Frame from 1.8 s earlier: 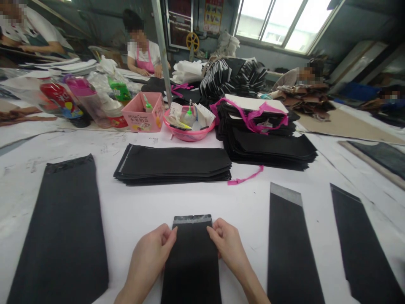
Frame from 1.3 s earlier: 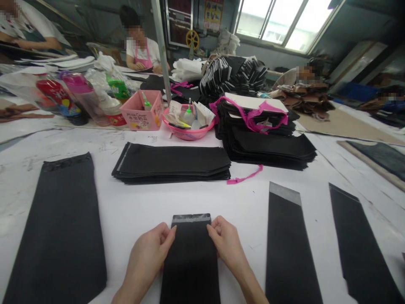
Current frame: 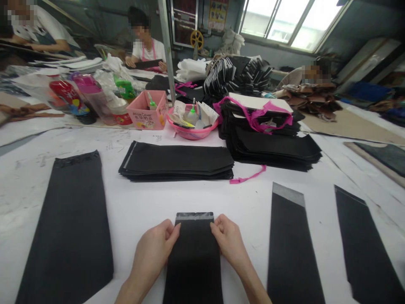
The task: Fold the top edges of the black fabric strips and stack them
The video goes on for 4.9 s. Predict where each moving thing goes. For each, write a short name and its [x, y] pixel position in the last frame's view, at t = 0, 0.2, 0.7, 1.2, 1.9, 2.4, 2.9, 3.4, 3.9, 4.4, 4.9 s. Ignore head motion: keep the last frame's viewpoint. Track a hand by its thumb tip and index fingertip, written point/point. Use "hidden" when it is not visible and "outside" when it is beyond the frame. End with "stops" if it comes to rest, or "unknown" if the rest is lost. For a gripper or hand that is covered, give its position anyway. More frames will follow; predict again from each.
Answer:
black fabric strip: [194, 260] [194, 260] [195, 261] [194, 262] [195, 262] [194, 263] [195, 264] [195, 269] [195, 272] [195, 268] [197, 271]
left hand: [179, 224]/[171, 241] [179, 225]/[171, 241] [178, 224]/[172, 241] [177, 224]/[172, 240] [177, 224]/[171, 240] [178, 224]/[171, 240] [178, 224]/[172, 237] [178, 225]/[172, 231] [178, 225]/[175, 229] [181, 232]/[190, 225] [181, 231]/[191, 225]

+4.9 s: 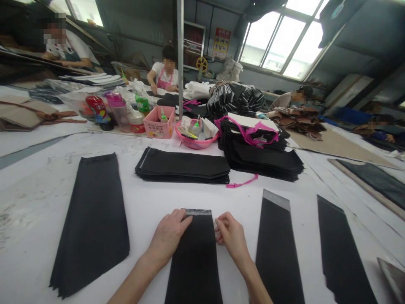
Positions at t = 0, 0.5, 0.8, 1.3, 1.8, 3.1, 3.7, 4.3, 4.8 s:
black fabric strip: [196, 258] [194, 259] [195, 260] [194, 261] [194, 261] [194, 265] [194, 267] [194, 269] [193, 271]
left hand: [183, 224]/[191, 220] [186, 221]/[190, 221] [184, 217]/[188, 216] [189, 216]/[194, 212] [188, 218]/[194, 211] [188, 220]/[196, 212] [185, 220]/[192, 212] [183, 220]/[190, 213] [179, 221]/[188, 213]
right hand: [217, 218]/[217, 223] [200, 216]/[198, 212] [199, 214]/[198, 211] [198, 215]/[198, 217] [198, 216]/[196, 216] [203, 218]/[196, 214] [204, 218]/[197, 214] [206, 219]/[200, 215] [206, 220]/[200, 215]

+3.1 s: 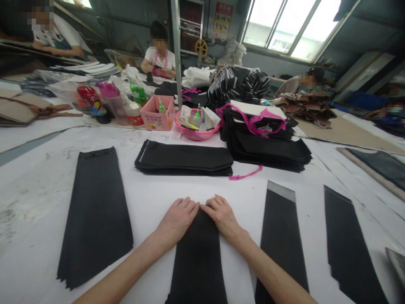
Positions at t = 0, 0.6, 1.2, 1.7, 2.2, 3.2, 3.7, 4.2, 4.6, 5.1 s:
black fabric strip: [199, 256] [199, 258] [199, 259] [198, 261] [198, 263] [198, 267] [199, 268] [198, 261] [199, 250] [199, 250]
left hand: [191, 212]/[199, 205] [188, 213]/[196, 205] [186, 213]/[194, 205] [183, 213]/[191, 205] [185, 214]/[193, 204] [180, 214]/[189, 205] [178, 215]/[188, 205] [171, 217]/[184, 207] [169, 218]/[185, 207] [172, 213]/[185, 204]
right hand: [206, 211]/[199, 206] [208, 210]/[201, 206] [209, 211]/[203, 207] [209, 212]/[204, 208] [210, 212]/[203, 206] [214, 211]/[207, 207] [218, 211]/[210, 207] [219, 212]/[212, 208] [220, 211]/[216, 208] [205, 211]/[199, 206]

